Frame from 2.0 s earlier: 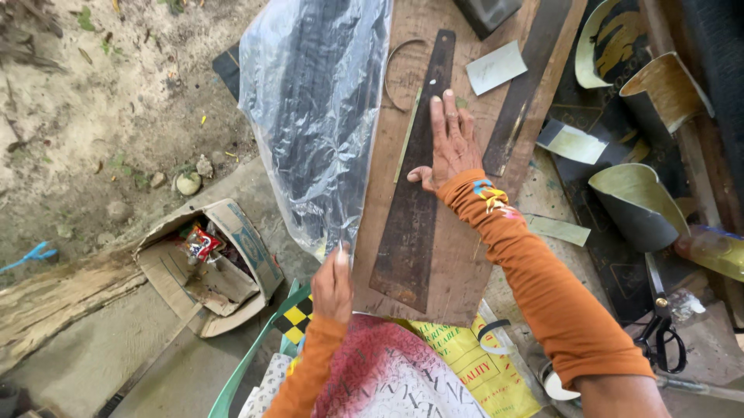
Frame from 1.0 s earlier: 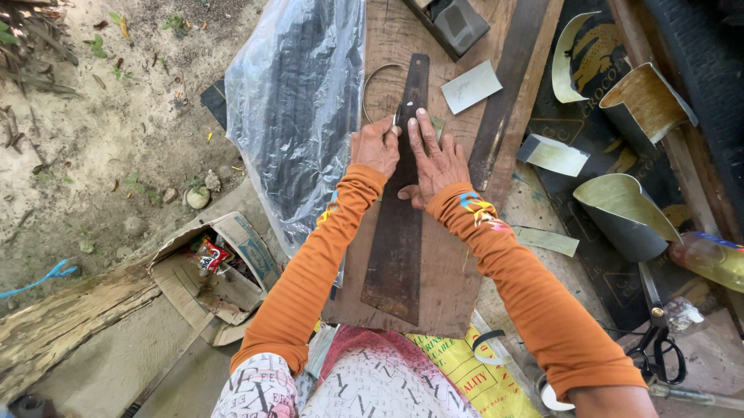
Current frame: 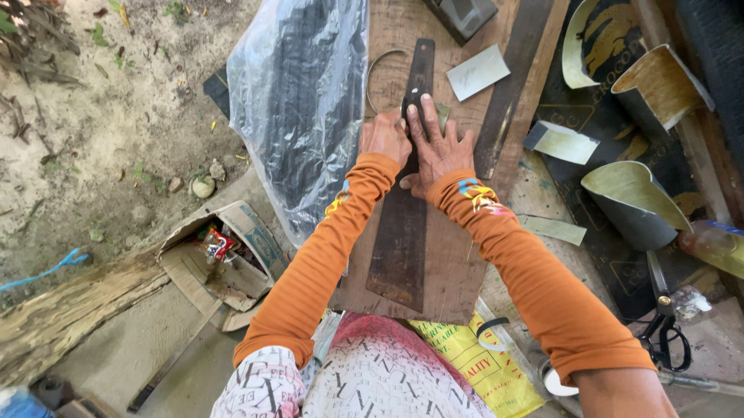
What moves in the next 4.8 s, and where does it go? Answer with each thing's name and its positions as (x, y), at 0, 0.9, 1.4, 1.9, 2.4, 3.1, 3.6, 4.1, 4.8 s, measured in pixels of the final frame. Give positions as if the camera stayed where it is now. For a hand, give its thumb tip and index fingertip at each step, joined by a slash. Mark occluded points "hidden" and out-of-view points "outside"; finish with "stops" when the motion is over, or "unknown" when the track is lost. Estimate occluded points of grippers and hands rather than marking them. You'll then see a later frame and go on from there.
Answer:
small metal knife: (401, 117) (382, 205) (401, 106) (403, 109) (403, 116) (384, 199) (349, 223) (370, 259) (369, 268)
thin curled strip: hidden hidden hidden hidden hidden (393, 142) (391, 153) (377, 84) (372, 83)
left hand: (402, 120)/(405, 116) (375, 217)/(381, 203) (397, 118)/(405, 107) (401, 113)/(401, 111) (401, 121)/(403, 120) (379, 213)/(383, 209) (365, 217)/(352, 208) (387, 271)/(364, 254) (395, 285)/(365, 271)
right hand: (413, 189)/(414, 108) (409, 187)/(414, 103) (413, 191)/(416, 104) (411, 189)/(415, 104) (412, 191)/(415, 106) (407, 185)/(413, 101) (394, 184)/(398, 126) (418, 108)/(412, 77) (453, 113)/(448, 66)

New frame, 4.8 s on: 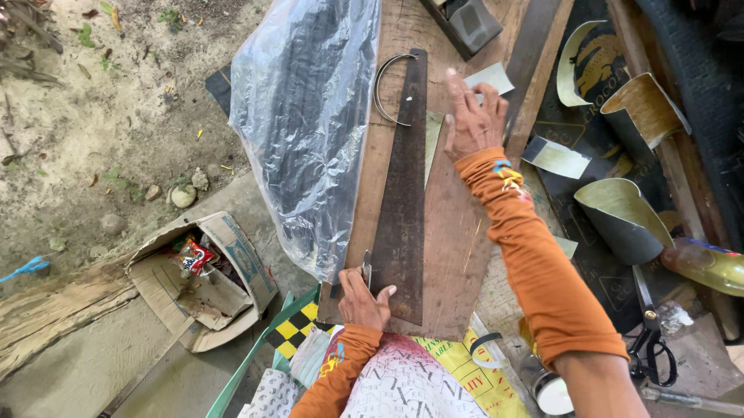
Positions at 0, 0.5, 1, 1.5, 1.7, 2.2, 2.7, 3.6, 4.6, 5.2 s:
dark tapered saw blade: (405, 195) (416, 198) (388, 201) (422, 211) (419, 213) (422, 201) stops
small metal knife: (366, 269) (370, 275) (337, 281) (357, 289) (358, 289) (367, 277) (370, 273) (372, 274) (369, 271) (371, 268)
olive-green sheet piece: (431, 139) (444, 146) (432, 149) (416, 147) (416, 146) (412, 145) stops
pale rectangular sheet piece: (489, 81) (533, 90) stops
left hand: (392, 287)/(363, 272) (378, 273)/(372, 268) (358, 279)/(361, 275) (373, 284)/(372, 281) (370, 284)/(366, 281) (378, 273)/(374, 269) stops
right hand: (454, 120)/(453, 75) (451, 156)/(453, 113) (455, 160)/(457, 114) (443, 165)/(466, 110) (450, 170)/(454, 115) (453, 169)/(442, 123) (454, 171)/(435, 129) stops

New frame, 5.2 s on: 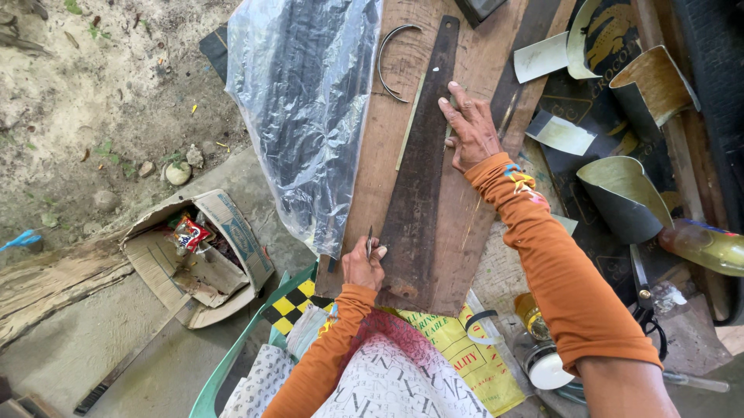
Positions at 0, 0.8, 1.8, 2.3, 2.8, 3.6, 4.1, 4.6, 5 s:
small metal knife: (369, 244) (369, 240) (368, 246) (390, 124) (418, 89) (417, 94) (415, 100) (392, 183) (397, 143)
left hand: (380, 249)/(374, 243) (379, 248)/(373, 242) (373, 251)/(365, 252) (389, 125)/(389, 116) (414, 95)/(421, 86) (414, 97)/(413, 100) (412, 107)/(413, 108) (388, 200)/(391, 198) (392, 153)/(397, 147)
right hand: (457, 142)/(440, 100) (456, 140)/(439, 101) (419, 168)/(445, 100) (418, 170)/(438, 83) (422, 170)/(435, 85) stops

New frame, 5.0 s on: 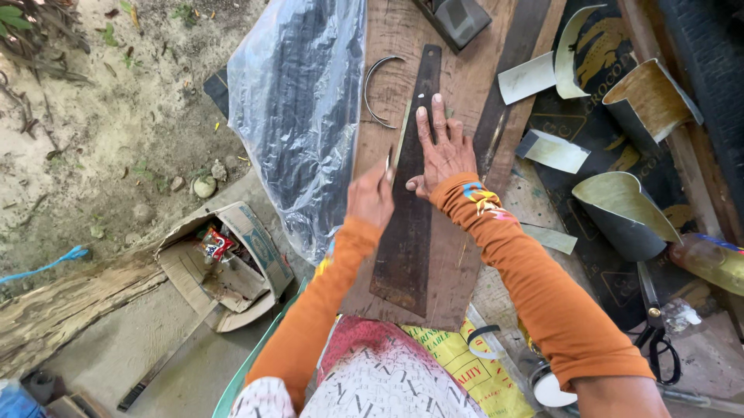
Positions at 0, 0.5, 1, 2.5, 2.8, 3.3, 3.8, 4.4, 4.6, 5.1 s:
small metal knife: (388, 164) (407, 112) (407, 114) (398, 157) (399, 153) (399, 162) (385, 209) (358, 141) (357, 123) (370, 256)
thin curled strip: hidden hidden hidden hidden hidden (402, 137) (395, 135) (386, 108) (383, 90) (373, 102)
left hand: (384, 174)/(389, 168) (405, 114)/(407, 115) (406, 122)/(407, 115) (400, 167)/(399, 170) (400, 169)/(399, 169) (398, 176)/(398, 175) (382, 216)/(385, 207) (380, 151)/(365, 137) (381, 125)/(358, 117) (375, 254)/(374, 249)
right hand: (413, 189)/(424, 108) (414, 190)/(420, 107) (416, 190)/(421, 107) (417, 185)/(404, 121) (420, 184)/(399, 128) (418, 187)/(402, 130) (419, 186)/(401, 114) (470, 78)/(488, 41) (402, 117)/(420, 75) (393, 115)/(400, 94)

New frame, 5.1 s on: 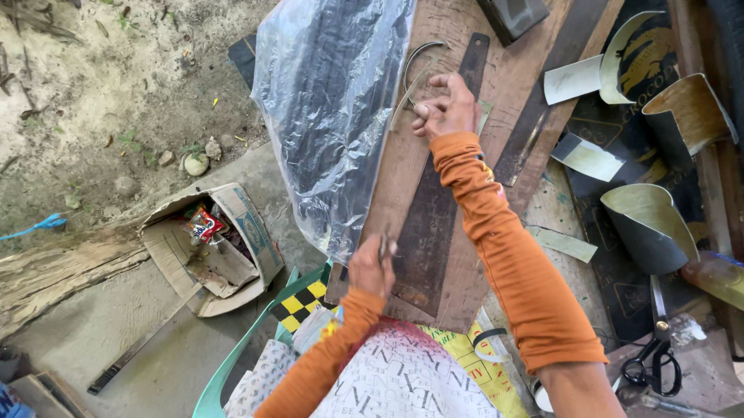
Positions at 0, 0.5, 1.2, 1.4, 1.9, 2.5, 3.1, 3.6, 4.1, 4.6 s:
dark tapered saw blade: (437, 188) (443, 193) (440, 209) (440, 208) (439, 200) (441, 199) (441, 198) (440, 198) (440, 198) (434, 195)
small metal knife: (384, 245) (395, 259) (372, 277) (377, 272) (381, 270) (382, 267) (383, 270) (384, 267) (384, 267) (370, 274)
olive-green sheet piece: (482, 117) (479, 138) (440, 145) (439, 143) stops
left hand: (389, 243)/(388, 239) (409, 282)/(388, 265) (386, 286)/(386, 286) (389, 280)/(385, 280) (391, 273)/(386, 276) (392, 273)/(385, 276) (394, 273)/(386, 276) (393, 273)/(388, 273) (392, 272)/(387, 272) (378, 279)/(369, 279)
right hand: (423, 107)/(433, 86) (482, 148)/(488, 108) (485, 150)/(497, 97) (485, 151)/(499, 94) (482, 149)/(478, 109) (481, 149)/(472, 118) (481, 146)/(469, 118) (481, 148)/(470, 119) (478, 149)/(473, 118) (436, 182)/(472, 116)

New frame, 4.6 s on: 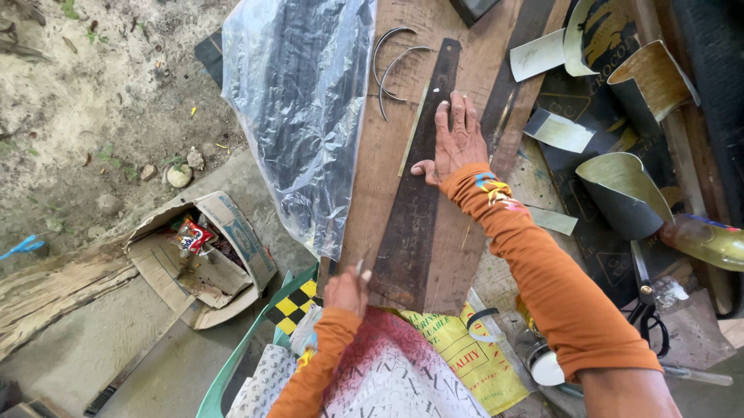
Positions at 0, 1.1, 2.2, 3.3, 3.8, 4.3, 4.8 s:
small metal knife: (359, 268) (418, 95) (410, 116) (390, 190) (416, 97) (415, 101) (410, 119)
left hand: (368, 272)/(359, 273) (415, 102)/(418, 92) (410, 122)/(411, 124) (387, 200)/(391, 189) (414, 104)/(419, 91) (414, 106)/(415, 102) (410, 135)/(407, 124)
right hand: (416, 170)/(445, 100) (420, 178)/(432, 89) stops

